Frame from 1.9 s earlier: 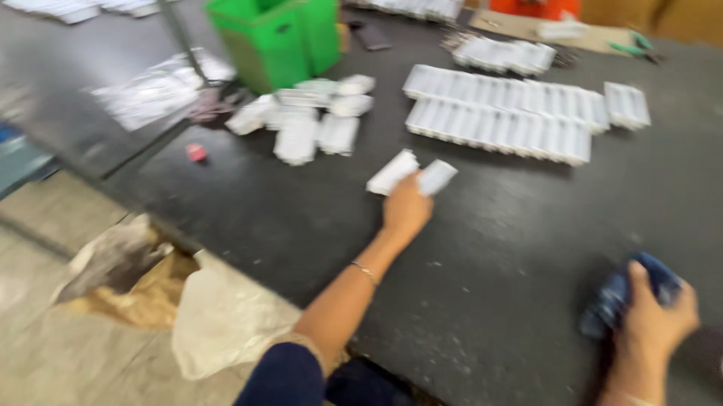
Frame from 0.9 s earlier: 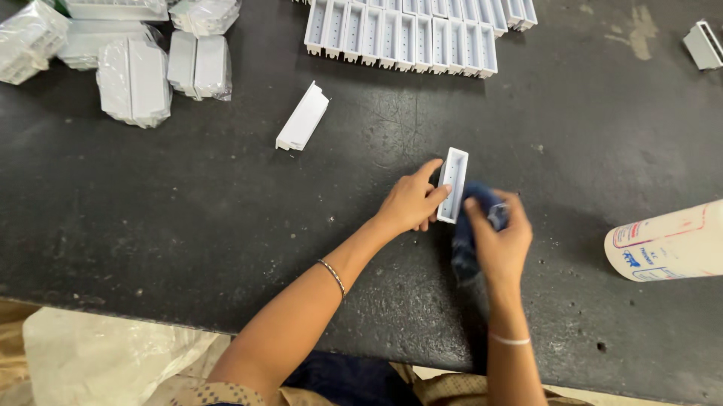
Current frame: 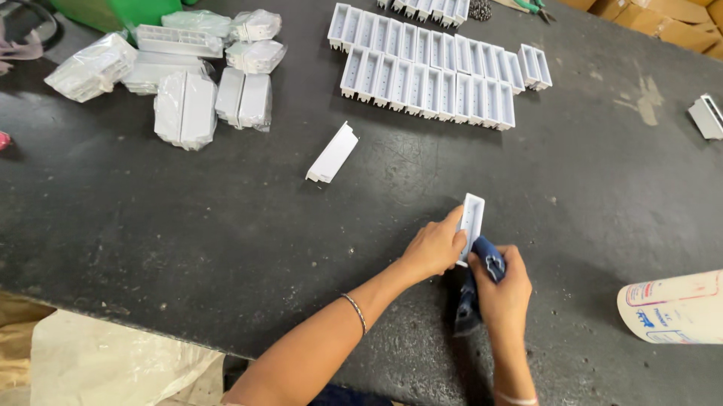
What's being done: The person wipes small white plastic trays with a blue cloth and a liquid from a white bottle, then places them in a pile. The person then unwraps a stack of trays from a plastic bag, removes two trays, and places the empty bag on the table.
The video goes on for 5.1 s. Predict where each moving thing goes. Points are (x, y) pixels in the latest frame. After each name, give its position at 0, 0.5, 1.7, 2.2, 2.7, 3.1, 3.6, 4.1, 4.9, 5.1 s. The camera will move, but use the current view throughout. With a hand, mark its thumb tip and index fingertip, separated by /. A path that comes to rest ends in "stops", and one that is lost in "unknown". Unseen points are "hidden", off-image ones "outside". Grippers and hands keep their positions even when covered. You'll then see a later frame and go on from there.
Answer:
blue cloth: (479, 276) (493, 211) (479, 263) (453, 219) (465, 264) (462, 303) (487, 250) (485, 260) (515, 249) (515, 247)
small white plastic tray: (470, 229) (468, 229) (444, 236) (435, 227) (438, 228) (441, 242) (447, 244) (456, 243) (469, 214) (495, 191)
left hand: (462, 232)/(463, 203) (462, 230)/(468, 205) (444, 188)/(437, 166) (429, 185)/(422, 192) (435, 186)/(428, 192) (457, 199)/(447, 198) (465, 254)/(462, 230) (460, 253)/(459, 231) (465, 217)/(458, 199) (487, 195)/(482, 173)
right hand: (472, 257)/(488, 255) (481, 197)/(493, 188) (465, 242)/(478, 234) (438, 204)/(454, 199) (450, 245)/(463, 242) (450, 282)/(461, 280) (479, 232)/(487, 224) (475, 237)/(481, 234) (515, 227)/(518, 224) (520, 227)/(527, 223)

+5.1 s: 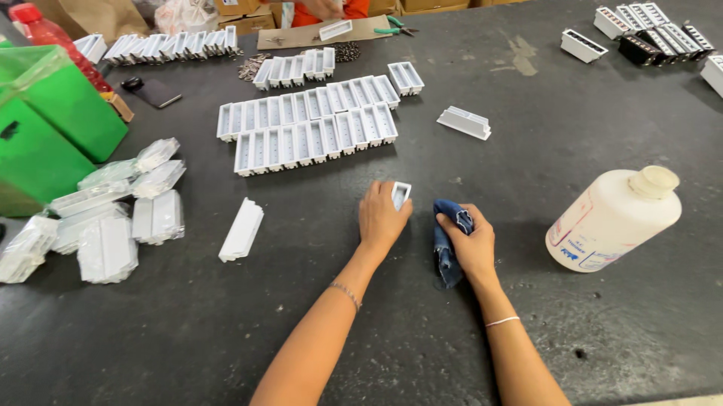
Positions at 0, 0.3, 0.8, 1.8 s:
blue cloth: (448, 237) (464, 229) stops
small white plastic tray: (399, 198) (423, 149) (428, 150) (403, 113)
left hand: (408, 202)/(394, 185) (435, 149)/(424, 137) (439, 183)/(434, 157) (482, 138)/(490, 121)
right hand: (442, 217)/(449, 211) (460, 207)/(470, 202) stops

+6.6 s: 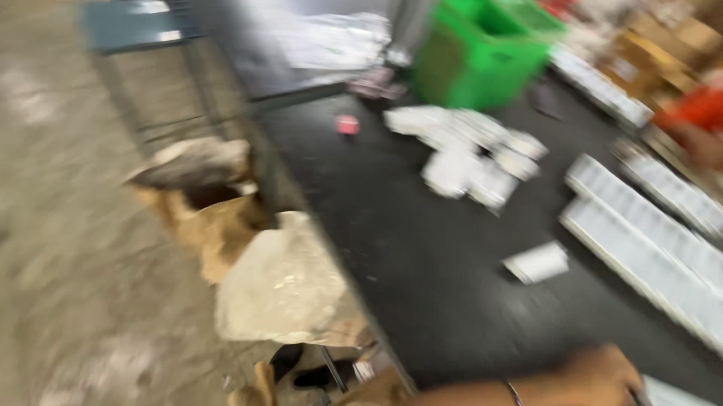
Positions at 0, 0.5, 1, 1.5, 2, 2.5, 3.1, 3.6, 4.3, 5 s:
small white plastic tray: (537, 263) (537, 263) (537, 263) (537, 263) (537, 263) (537, 263) (528, 256) outside outside outside
small white plastic tray: (676, 395) outside (638, 394) (670, 390) outside stops
left hand: (616, 392)/(622, 384) (608, 400)/(618, 383) (601, 385)/(609, 359) outside/(655, 392) outside outside (523, 262)/(514, 246) outside outside/(642, 399) outside

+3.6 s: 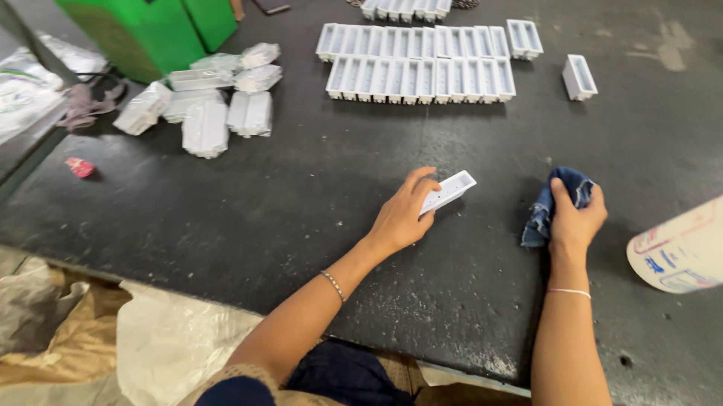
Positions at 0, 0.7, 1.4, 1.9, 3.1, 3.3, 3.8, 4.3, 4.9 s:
blue cloth: (554, 203) (505, 207) (482, 206) (486, 199) (466, 285) (505, 279) (510, 277) (470, 240) (463, 206)
small white plastic tray: (445, 193) (460, 208) (462, 212) (463, 213) (456, 210) (449, 202) (441, 200) stops
left hand: (432, 213)/(434, 190) (454, 224)/(448, 171) (463, 197)/(455, 205) (464, 200)/(454, 204) (457, 196)/(447, 200) (460, 200)/(434, 186) (422, 179)/(432, 155) (446, 190)/(432, 173) (445, 188)/(439, 177)
right hand: (556, 180)/(567, 178) (498, 183)/(508, 177) (467, 186)/(479, 182) (476, 180)/(485, 177) (452, 258)/(468, 258) (501, 254)/(513, 249) (503, 254)/(517, 253) (458, 221)/(475, 215) (452, 184)/(469, 183)

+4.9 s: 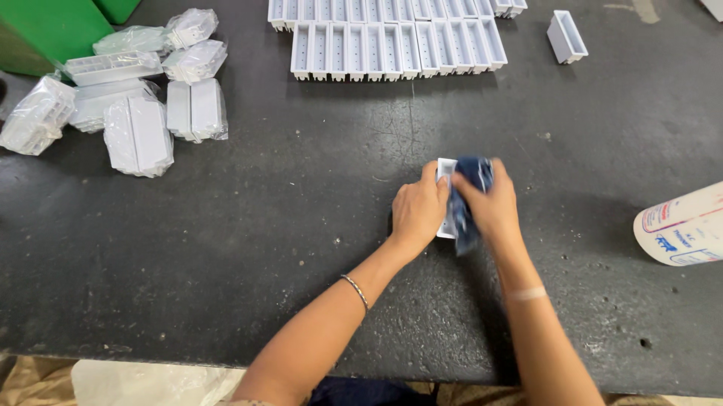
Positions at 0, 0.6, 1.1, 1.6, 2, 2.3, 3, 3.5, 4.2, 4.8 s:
blue cloth: (468, 197) (463, 180) (467, 250) (464, 181) (464, 242) (511, 282) outside outside outside outside
white plastic bottle: (685, 226) (685, 226) (685, 226) (685, 226) (685, 226) (685, 226) outside outside outside outside
left hand: (446, 179)/(436, 166) (444, 178)/(435, 167) (444, 181)/(434, 167) (445, 181)/(435, 166) (443, 181)/(434, 166) (444, 179)/(436, 165) (422, 169)/(419, 160) (410, 162)/(412, 157) (404, 156)/(410, 155) (411, 157)/(417, 157)
right hand: (454, 174)/(471, 171) (452, 158)/(473, 154) (454, 228)/(468, 221) (453, 162)/(472, 159) (452, 219)/(466, 212) (500, 259)/(511, 246) outside outside outside outside

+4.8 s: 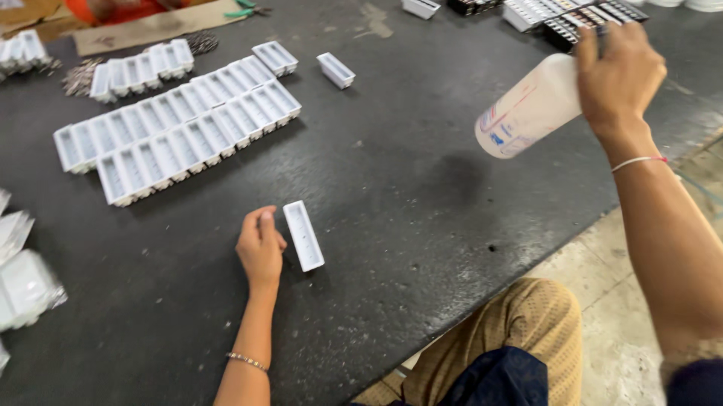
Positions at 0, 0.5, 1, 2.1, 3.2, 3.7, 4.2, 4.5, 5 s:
blue cloth: (600, 39) (454, 95) (341, 197) (325, 206) (352, 255) (328, 211) (385, 281) (331, 261) (366, 255)
white plastic bottle: (534, 105) (469, 157) stops
left hand: (267, 213)/(274, 210) (291, 209)/(289, 207) (305, 214)/(296, 207) (307, 213)/(296, 202) stops
right hand: (591, 50)/(602, 56) (432, 99)/(448, 115) (334, 185)/(323, 180) (313, 200)/(321, 189) (335, 245)/(347, 239) (315, 204)/(329, 201) (367, 267)/(380, 264) (322, 257)/(335, 249) (353, 249)/(367, 241)

